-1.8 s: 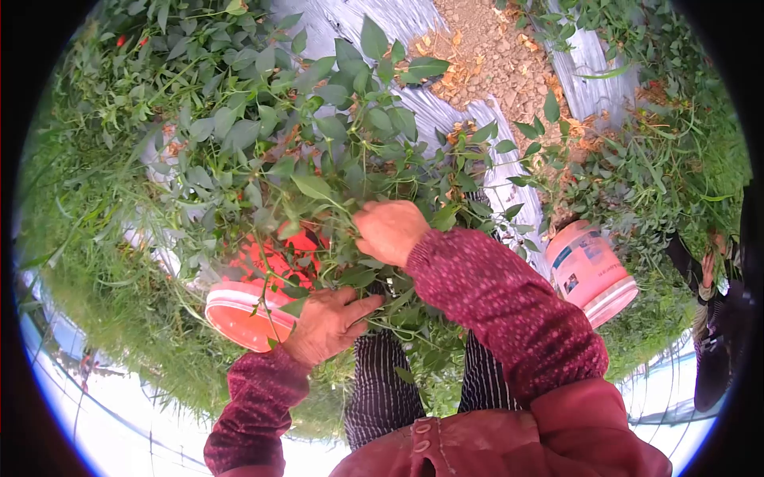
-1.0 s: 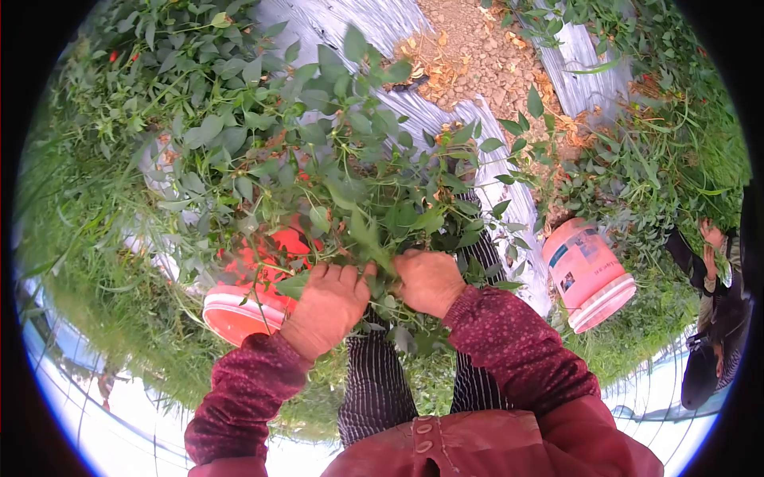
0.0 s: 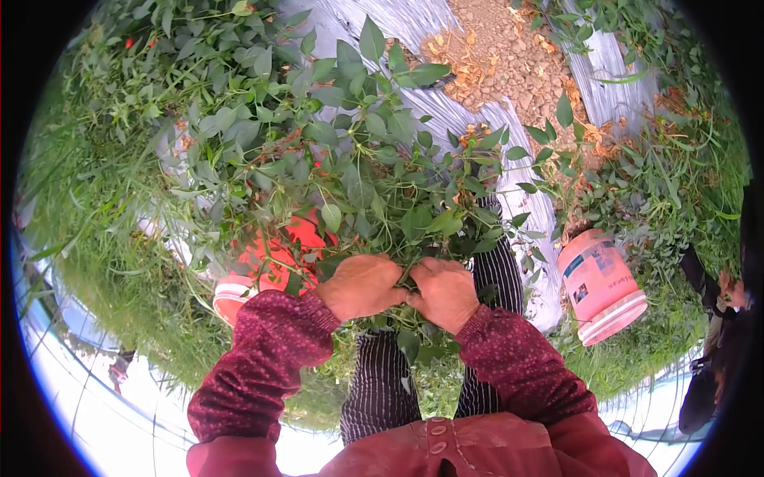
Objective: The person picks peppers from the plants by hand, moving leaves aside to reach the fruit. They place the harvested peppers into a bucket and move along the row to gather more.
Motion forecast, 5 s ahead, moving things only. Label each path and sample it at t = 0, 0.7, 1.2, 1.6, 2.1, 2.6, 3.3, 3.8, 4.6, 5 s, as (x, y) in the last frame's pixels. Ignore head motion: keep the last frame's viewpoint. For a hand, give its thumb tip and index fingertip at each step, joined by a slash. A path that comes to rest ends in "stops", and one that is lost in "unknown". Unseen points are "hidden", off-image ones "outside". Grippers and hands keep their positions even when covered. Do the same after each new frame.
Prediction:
left hand: (405, 295)/(387, 280) (397, 309)/(403, 300) (315, 220)/(321, 208) (353, 211)/(352, 209) (326, 213)/(327, 204) (324, 209)/(340, 189) (330, 228)/(322, 202) (308, 258)/(307, 243) (329, 218)/(326, 204) (334, 188)/(328, 167)
right hand: (411, 297)/(419, 278) (358, 267)/(352, 259) (338, 294)/(342, 281) (349, 288)/(349, 272) (340, 282)/(339, 267) (333, 253)/(334, 229) (354, 218)/(368, 176) (327, 271)/(306, 223) (348, 230)/(344, 223) (347, 244)/(344, 209)

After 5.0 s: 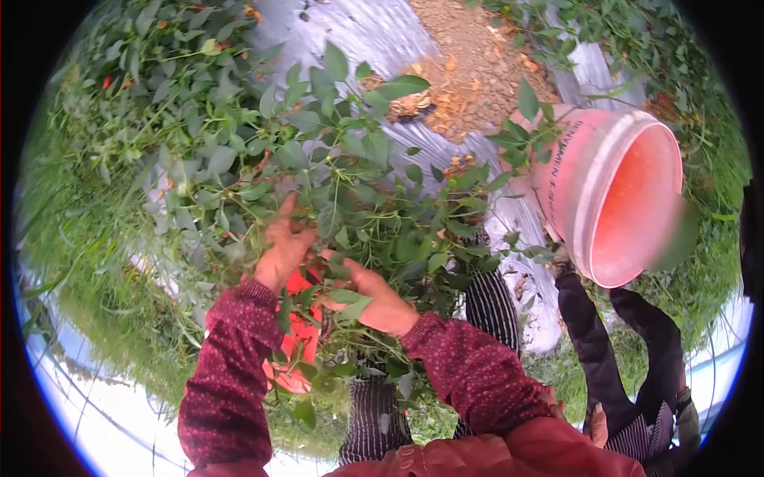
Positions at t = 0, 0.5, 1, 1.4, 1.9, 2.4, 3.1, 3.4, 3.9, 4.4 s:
handful of green peppers: hidden hidden hidden hidden hidden hidden (227, 271) (215, 294) (243, 337) (256, 354)
small green pepper: hidden hidden hidden hidden hidden hidden (407, 423) (385, 430) hidden hidden
left hand: (311, 236)/(305, 213) (297, 221)/(288, 202) (316, 208)/(309, 187) (327, 206)/(322, 188) (323, 210)/(320, 194) unknown
right hand: (323, 300)/(319, 263) (388, 278)/(391, 237) (450, 352)/(444, 315) (458, 350)/(452, 314) (656, 458)/(662, 443) unknown

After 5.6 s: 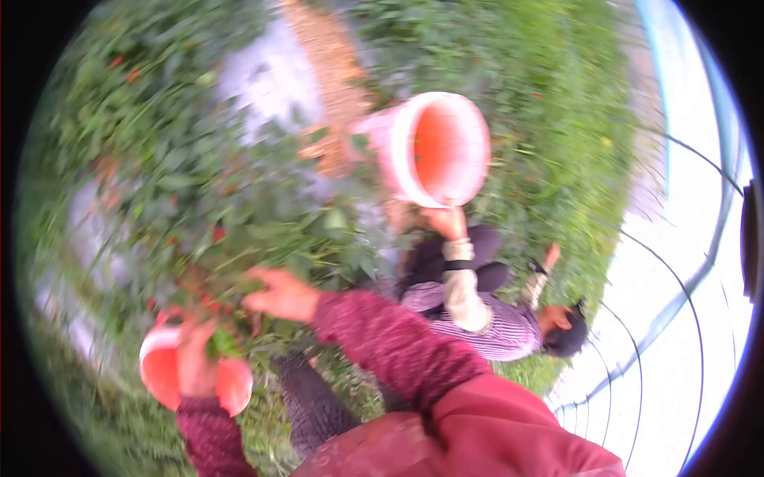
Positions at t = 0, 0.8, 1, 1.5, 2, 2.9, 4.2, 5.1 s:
leafy pepper sprig: hidden (239, 296) (242, 328) (212, 392) (225, 429) (218, 321) hidden hidden
left hand: (213, 324)/(218, 312) (252, 331)/(242, 314) (251, 355)/(238, 349) (229, 402)/(224, 392) (245, 453)/(237, 443) (248, 356)/(231, 346) (188, 336)/(184, 333) (315, 208)/(310, 200)
right hand: (249, 303)/(240, 285) (277, 333)/(269, 311) (266, 344)/(249, 323) (233, 386)/(212, 378) (204, 406)/(179, 388) (231, 334)/(226, 333) (238, 236)/(218, 207) (294, 279)/(282, 266)

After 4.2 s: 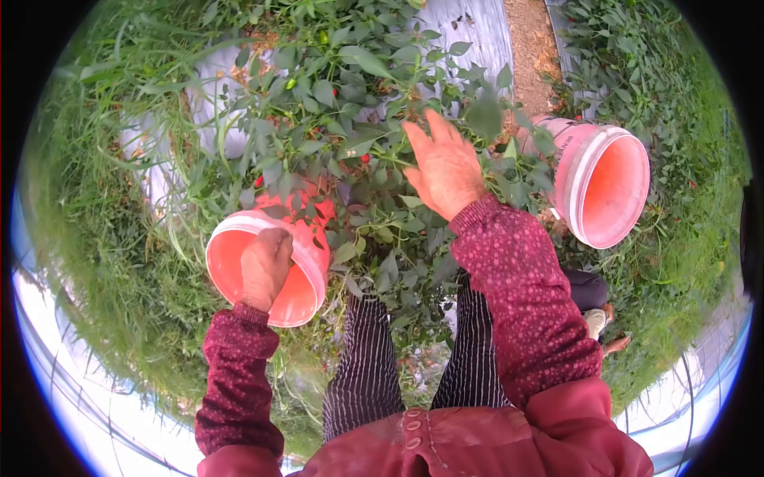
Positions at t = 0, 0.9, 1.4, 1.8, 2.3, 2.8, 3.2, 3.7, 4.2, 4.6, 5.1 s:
left hand: (288, 240)/(286, 234) (493, 182)/(489, 172) (477, 237)/(482, 217) (473, 224)/(477, 208) (446, 182)/(440, 168) (445, 211)/(443, 194) (418, 213)/(427, 192) (408, 175)/(418, 163) (405, 127)/(398, 121) (436, 163)/(456, 156) (420, 179)/(420, 172)
right hand: (415, 168)/(410, 127) (447, 243)/(439, 222) (439, 146)/(441, 130) (447, 171)/(446, 158) (438, 185)/(442, 167) (432, 198)/(428, 182) (430, 208)/(427, 194) (429, 221)/(427, 210) (433, 238)/(434, 230) (430, 241)/(433, 232) (435, 236)/(439, 210)

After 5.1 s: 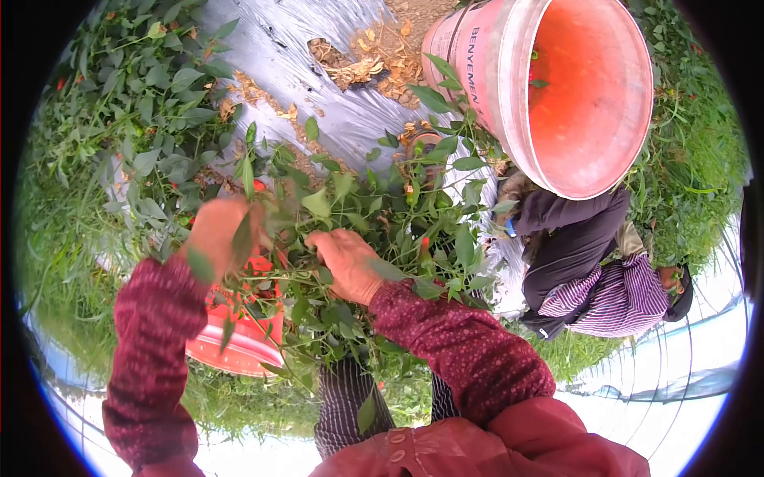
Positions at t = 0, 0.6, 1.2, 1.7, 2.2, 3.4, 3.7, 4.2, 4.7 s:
left hand: (257, 238)/(254, 227) (280, 306)/(280, 292) (296, 303)/(304, 277) (327, 266)/(355, 231) (440, 219)/(440, 219) (360, 170)/(363, 169) (366, 200)/(370, 196) (347, 198)/(343, 189) (281, 202)/(277, 202)
right hand: (326, 277)/(310, 249) (328, 280)/(315, 251) (312, 302)/(302, 284) (304, 299)/(307, 295) (301, 310)/(298, 296) (302, 307)/(296, 287) (322, 327)/(311, 305) (302, 306)/(302, 286) (309, 315)/(304, 297)

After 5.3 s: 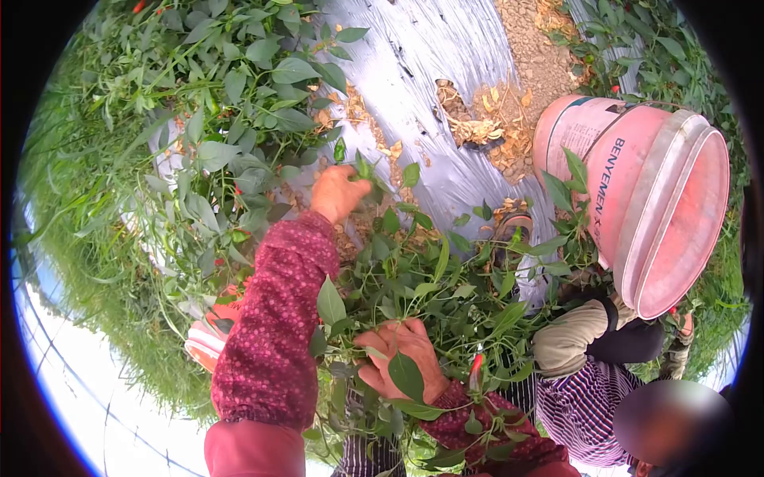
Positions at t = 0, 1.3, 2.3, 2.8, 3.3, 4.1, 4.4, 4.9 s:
handful of green peppers: hidden (342, 211) (361, 260) (341, 279) (347, 299) (230, 373) (224, 376) hidden
left hand: (363, 182)/(351, 170) (347, 199)/(351, 196) (364, 274)/(366, 241) (343, 285)/(348, 247) (345, 309)/(354, 274) (244, 400)/(246, 366) (226, 381)/(224, 367) (283, 335)/(285, 311)
right hand: (364, 366)/(363, 345) (360, 356)/(365, 343) (381, 296)/(390, 253) (388, 285)/(374, 273) (385, 285)/(364, 265) (352, 309)/(352, 307) (361, 311)/(356, 301) (366, 314)/(355, 303)

